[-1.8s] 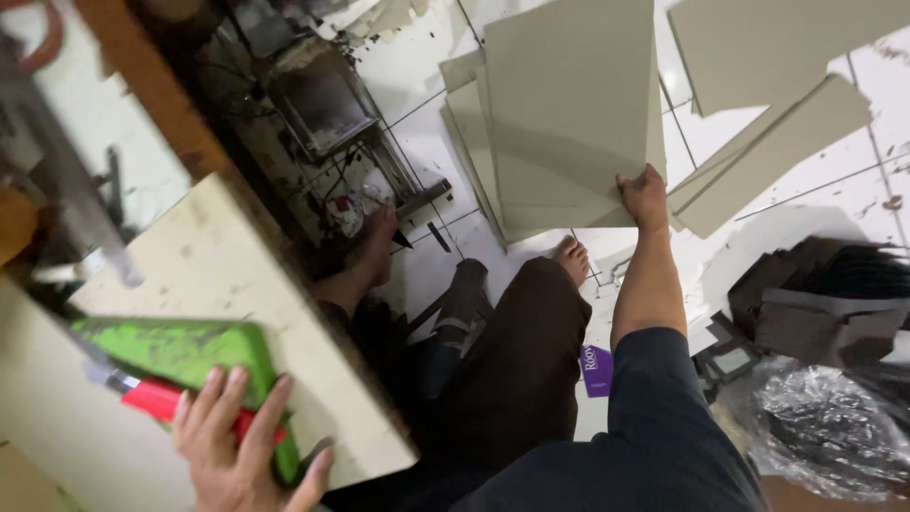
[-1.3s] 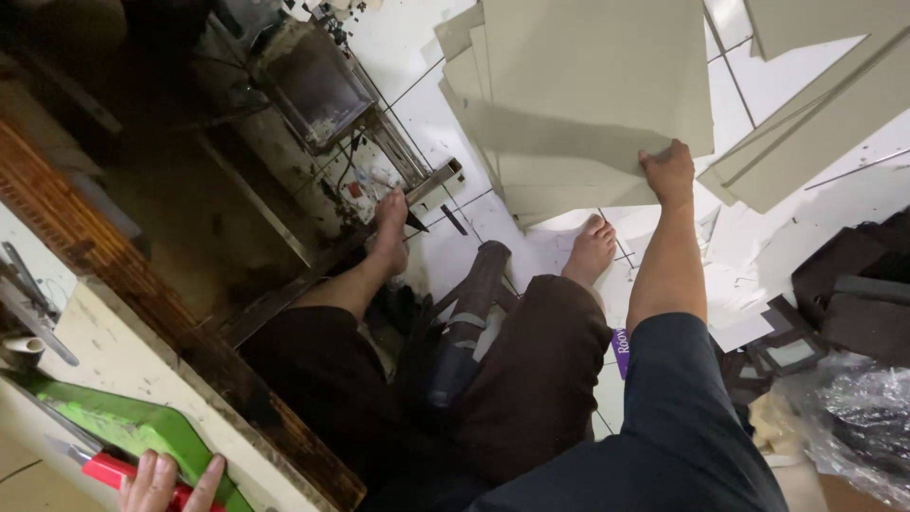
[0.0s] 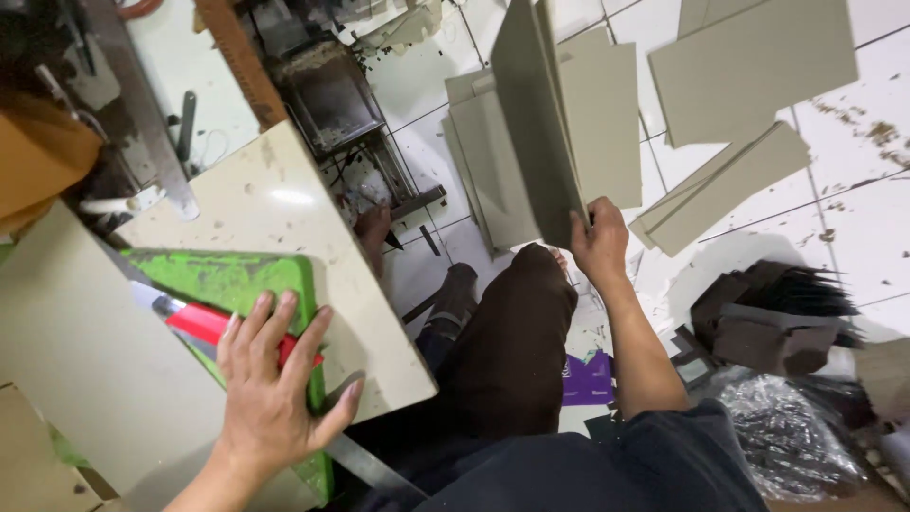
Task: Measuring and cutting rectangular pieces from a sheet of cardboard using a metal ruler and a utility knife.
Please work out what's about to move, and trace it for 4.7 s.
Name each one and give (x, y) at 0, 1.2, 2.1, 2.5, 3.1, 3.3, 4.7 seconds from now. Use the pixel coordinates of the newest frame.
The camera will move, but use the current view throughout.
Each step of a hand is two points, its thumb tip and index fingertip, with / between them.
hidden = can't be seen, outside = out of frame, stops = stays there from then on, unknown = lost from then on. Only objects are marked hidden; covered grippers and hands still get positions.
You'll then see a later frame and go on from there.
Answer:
large grey cardboard sheets: (537, 121) (521, 135) (521, 134) (522, 133) (528, 129) (529, 129) (519, 152)
left hand: (359, 384)/(324, 315) (347, 408)/(312, 334) (347, 402)/(314, 332) (347, 400)/(314, 331) (350, 400)/(316, 332) (351, 401)/(317, 329) (349, 405)/(314, 338)
right hand: (574, 210)/(587, 217) (558, 208)/(559, 195) (561, 211)/(551, 166) (567, 210)/(550, 166) (579, 211)/(561, 159) (585, 212)/(563, 158) (562, 186)/(563, 171)

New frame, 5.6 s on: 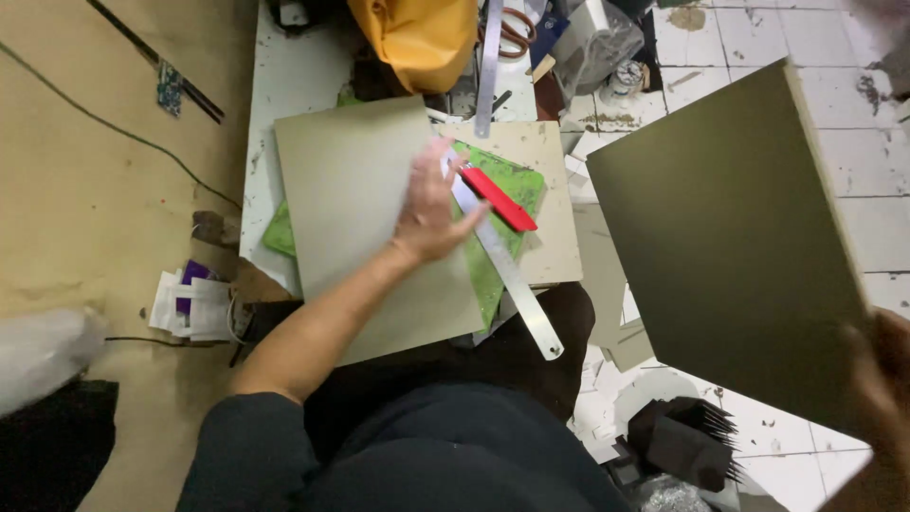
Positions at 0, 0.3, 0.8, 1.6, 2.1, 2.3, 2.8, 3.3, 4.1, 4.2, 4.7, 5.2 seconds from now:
large grey cardboard sheets: hidden hidden (576, 156) (284, 96) (314, 117) (336, 112) (314, 130) (312, 157) (345, 177) (349, 165) (358, 162) (366, 157)
smaller grey cardboard sheet: (367, 220) (397, 223) (322, 222) (337, 205) (351, 195) (342, 190) (328, 196) (328, 208) (359, 216) (362, 217) (369, 219) (378, 225)
left hand: (478, 204)/(461, 152) (333, 155)/(291, 151) (180, 211)/(185, 219) (236, 156)/(120, 74) (198, 154)/(179, 139) (192, 156)/(162, 132) (172, 152)/(130, 110) (158, 158)/(129, 119) (178, 171)/(171, 145) (183, 174)/(178, 150) (194, 178)/(191, 156) (202, 177)/(197, 157)

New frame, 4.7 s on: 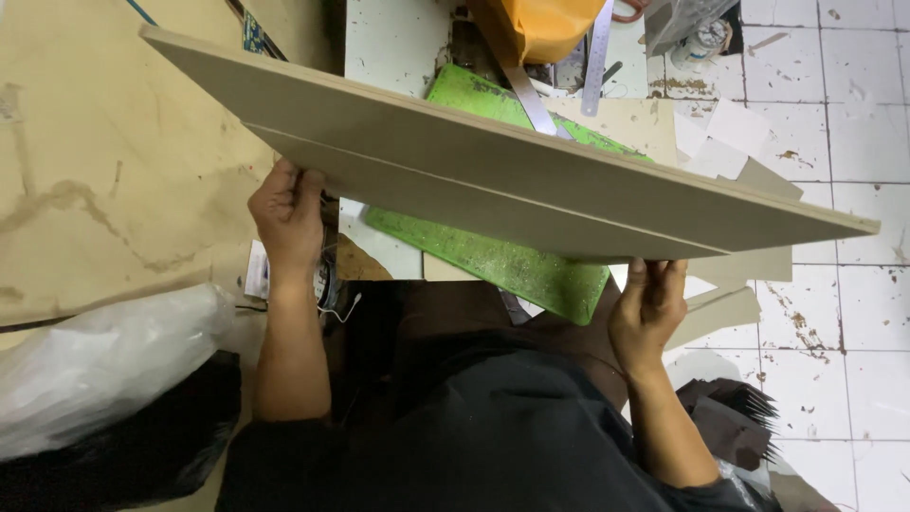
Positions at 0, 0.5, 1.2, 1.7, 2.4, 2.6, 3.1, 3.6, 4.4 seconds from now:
large grey cardboard sheets: (491, 159) (502, 155) (508, 173) (521, 168) (501, 205) (501, 205) (490, 197) (480, 196) (476, 196)
smaller grey cardboard sheet: (481, 213) (489, 220) (492, 229) (422, 215) (441, 232) (443, 232) (436, 223) (433, 220) (430, 218)
short metal ruler: (597, 51) (597, 51) (597, 51) (597, 51) (597, 51) (597, 51) (597, 51) (594, 54) (738, 96)
left hand: (314, 170)/(311, 147) (327, 172)/(323, 150) (333, 183)/(337, 181) (282, 127)/(273, 117) (379, 113)/(368, 99) (383, 112)/(372, 97) (321, 128)/(293, 106) (371, 290)/(351, 269) (372, 296)/(360, 274)
right hand: (641, 264)/(681, 234) (650, 278)/(677, 250) (649, 290)/(662, 271) (532, 347)/(556, 359) (490, 344)/(485, 359) (491, 340)/(485, 356) (652, 206)/(645, 225) (597, 76)/(612, 77) (760, 124)/(759, 140)

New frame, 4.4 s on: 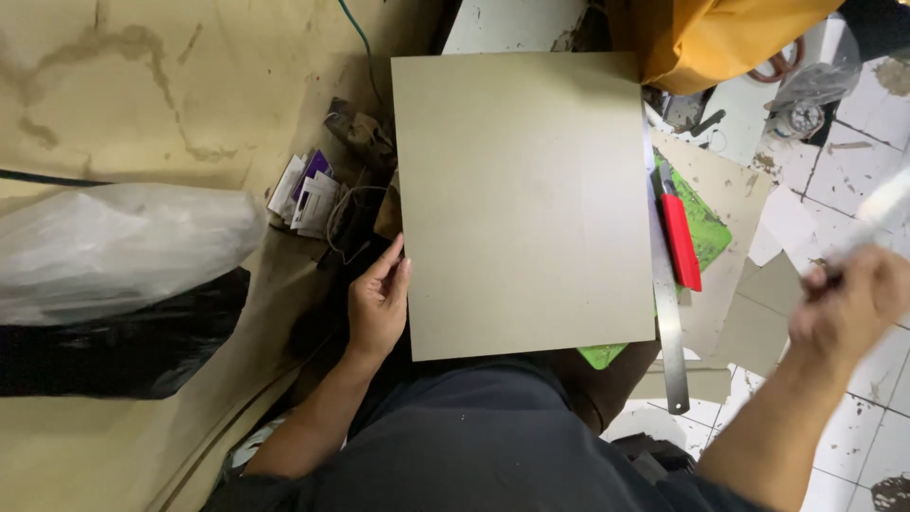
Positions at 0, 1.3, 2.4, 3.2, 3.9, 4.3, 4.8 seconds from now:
large grey cardboard sheets: (552, 205) (550, 194) (548, 199) (550, 198) (557, 210) (560, 210) (560, 228)
smaller grey cardboard sheet: (495, 208) (498, 201) (490, 203) (495, 202) (496, 214) (496, 213) (499, 231)
short metal ruler: (874, 213) (521, 244) (536, 239) (554, 236) (854, 140) (765, 103) (789, 111)
left hand: (407, 265)/(401, 237) (408, 282)/(405, 254) (409, 281)/(404, 253) (415, 280)/(409, 252) (427, 290)/(426, 273) (441, 305)/(437, 292) (446, 324)/(442, 312)
right hand: (861, 243)/(853, 259) (606, 236)/(615, 231) (601, 235)/(611, 232) (606, 233)/(611, 231) (825, 214)/(812, 219) (746, 143)/(744, 142) (720, 178)/(737, 170)

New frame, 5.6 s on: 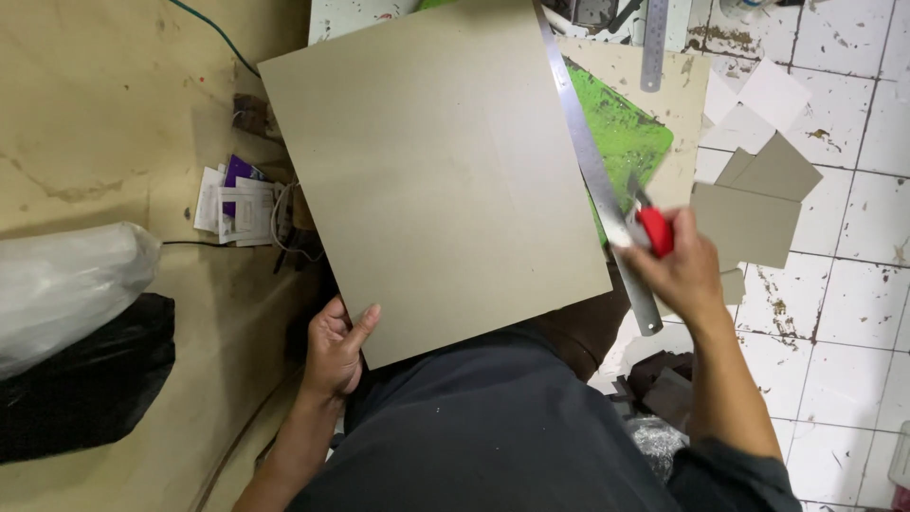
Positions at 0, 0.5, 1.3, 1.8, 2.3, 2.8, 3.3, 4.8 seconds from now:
large grey cardboard sheets: (472, 174) (476, 173) (466, 183) (475, 166) (476, 154) stops
smaller grey cardboard sheet: (412, 191) (417, 192) (406, 203) (414, 185) (416, 174) stops
red utility knife: (653, 228) (702, 253) (726, 238) (679, 272) (649, 292) (623, 306) (602, 319) (632, 264)
long metal ruler: (594, 174) (618, 171) (618, 136) (582, 127) (568, 122) (551, 126) (534, 144) (496, 173)
left hand: (379, 303)/(371, 295) (377, 312)/(375, 292) (368, 321)/(366, 297) (382, 298)/(373, 287) (383, 289)/(372, 282) (353, 265)/(316, 242) (298, 125)/(271, 107) (300, 132)/(274, 104)
right hand: (617, 249)/(656, 229) (661, 270)/(673, 231) (681, 255)/(687, 222) (629, 279)/(654, 240) (606, 294)/(629, 259) (581, 311)/(603, 275) (566, 318)/(590, 284) (604, 257)/(618, 245)

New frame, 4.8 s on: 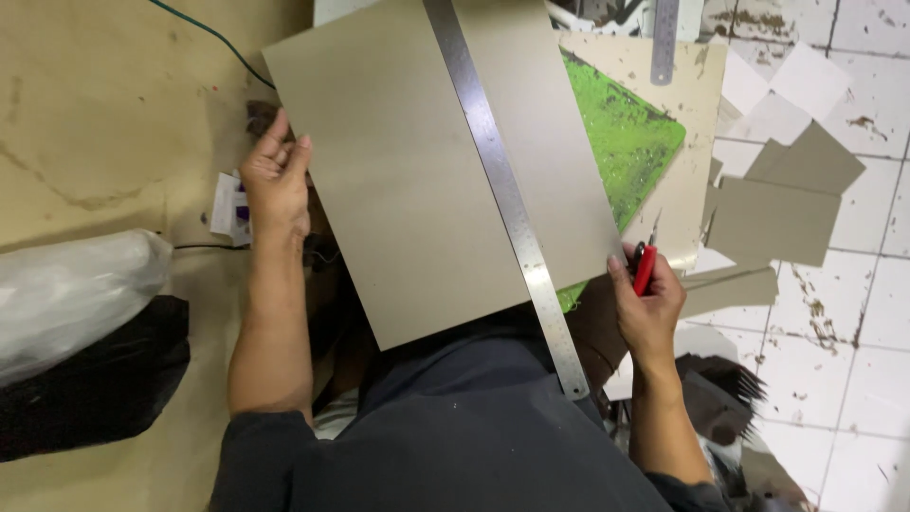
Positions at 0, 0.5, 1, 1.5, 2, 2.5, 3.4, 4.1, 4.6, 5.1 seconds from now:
red utility knife: (646, 265) (653, 271) (652, 267) (649, 269) (652, 269) (655, 272) (672, 195) (641, 116) (637, 110) (659, 162)
left hand: (307, 137)/(281, 110) (310, 142)/(285, 117) (306, 147)/(281, 119) (296, 103)/(268, 74) (292, 94)/(262, 61) (300, 121)/(279, 90) (384, 348)/(367, 316) (390, 384)/(385, 350) (340, 349)/(344, 351) (391, 256)/(399, 253)
right hand: (612, 258)/(627, 246) (616, 264)/(631, 250) (613, 261)/(629, 247) (613, 262)/(626, 246) (616, 262)/(630, 248) (617, 264)/(630, 249) (650, 209)/(680, 171) (628, 132)/(662, 89) (608, 141)/(643, 96) (480, 293)/(482, 260)

